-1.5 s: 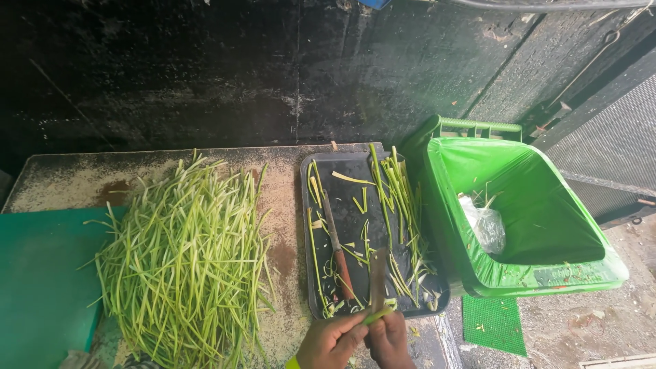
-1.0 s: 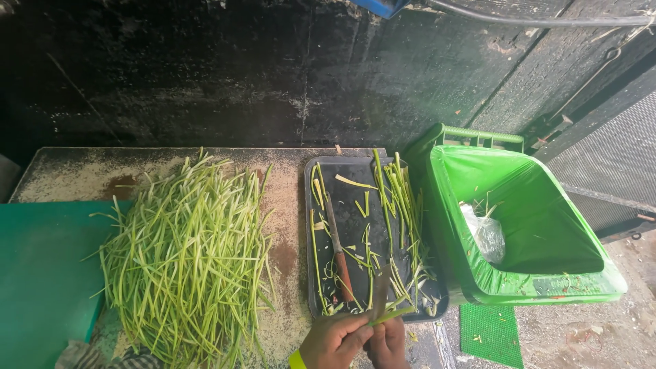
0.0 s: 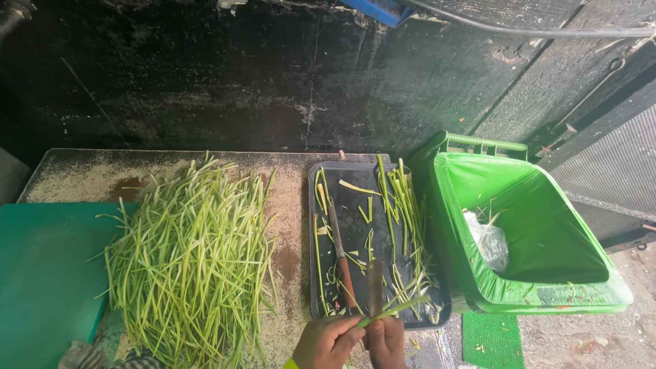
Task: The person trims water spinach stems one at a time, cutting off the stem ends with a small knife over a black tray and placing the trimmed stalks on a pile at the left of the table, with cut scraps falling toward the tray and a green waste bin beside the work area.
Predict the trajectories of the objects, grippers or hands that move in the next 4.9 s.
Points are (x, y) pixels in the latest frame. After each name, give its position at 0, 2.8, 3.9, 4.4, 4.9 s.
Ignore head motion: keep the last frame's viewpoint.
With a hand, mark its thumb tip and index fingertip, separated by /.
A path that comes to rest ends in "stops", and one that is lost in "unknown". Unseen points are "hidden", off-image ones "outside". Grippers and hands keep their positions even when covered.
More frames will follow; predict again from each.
small knife with broad blade: (375, 290) hidden (369, 306) (377, 297) (370, 298)
green water spinach stem: (319, 256) (361, 293) (396, 330) (402, 323) (394, 320)
left hand: (363, 333)/(363, 319) (346, 307)/(354, 284) (382, 344)/(391, 330) (386, 338)/(393, 324) (377, 336)/(384, 323)

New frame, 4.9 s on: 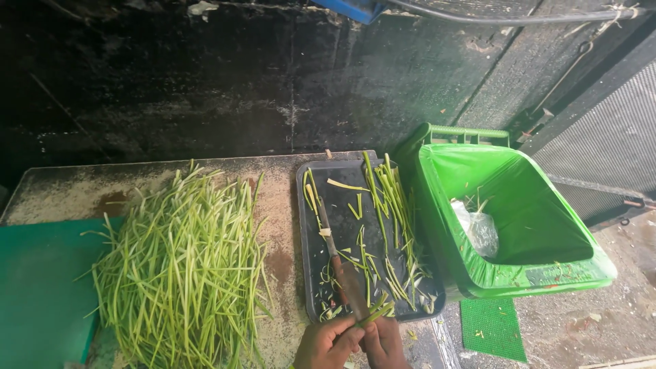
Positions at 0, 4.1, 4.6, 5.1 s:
small knife with broad blade: (355, 295) hidden hidden (403, 299)
long thick water spinach stem: (374, 193) (363, 203) (363, 250) (364, 334)
left hand: (360, 331)/(367, 318) (368, 187)/(359, 187) unknown

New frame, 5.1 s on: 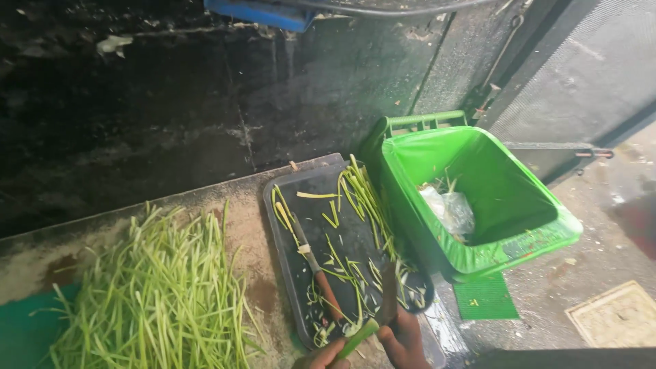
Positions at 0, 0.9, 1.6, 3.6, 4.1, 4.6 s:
small knife with broad blade: (388, 295) (359, 314) (340, 315) (369, 279) (376, 294) (347, 306)
long thick water spinach stem: (357, 338) (372, 335) (372, 316) (344, 326) (359, 335) (356, 338)
left hand: (342, 361)/(347, 337) (358, 364)/(360, 337) (357, 356)/(360, 342) (332, 340)/(334, 334) (349, 353)/(354, 328) (350, 355)/(356, 328)
right hand: (387, 329)/(378, 312) (375, 343)/(366, 346) (364, 343)/(360, 344) (371, 329)/(366, 332) (365, 332)/(367, 320) (358, 337)/(353, 333)

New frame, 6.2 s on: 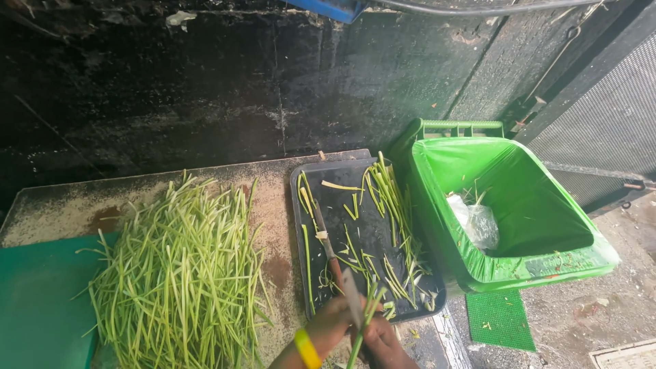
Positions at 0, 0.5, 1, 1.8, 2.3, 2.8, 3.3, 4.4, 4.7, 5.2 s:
small knife with broad blade: (354, 301) hidden hidden (357, 278) (362, 285) (375, 288) (362, 292) (373, 283) (365, 287) (362, 279)
long thick water spinach stem: (362, 330) (325, 309) (318, 301) (342, 314) (346, 316) (350, 323) (348, 322) (349, 322) (349, 321) (349, 316)
left hand: (362, 302)/(373, 311) (315, 253)/(324, 260) (319, 303)/(324, 289) (348, 325)/(355, 314) (352, 327)/(359, 312) (355, 333)/(363, 331) (354, 331)/(363, 327) (354, 333)/(360, 321) (353, 329)/(359, 320) (354, 326)/(358, 314)

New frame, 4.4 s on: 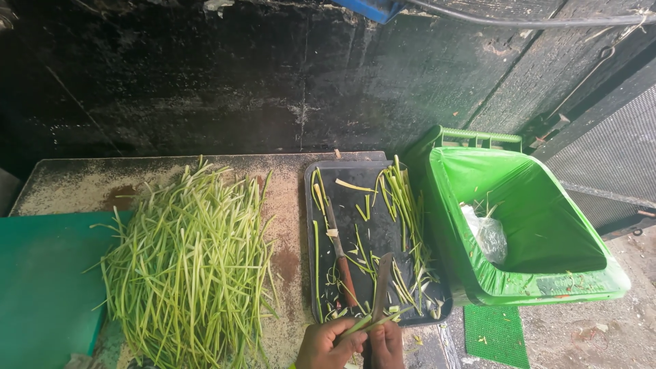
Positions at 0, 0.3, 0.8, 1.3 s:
small knife with broad blade: (381, 289) (373, 292) (371, 284) (370, 278)
left hand: (362, 337)/(368, 326) (360, 333)/(367, 325) (361, 331)/(366, 319) (357, 331)/(359, 315)
right hand: (380, 329)/(364, 329) (375, 326)/(356, 330) (374, 321)/(352, 327) (373, 315)/(351, 319)

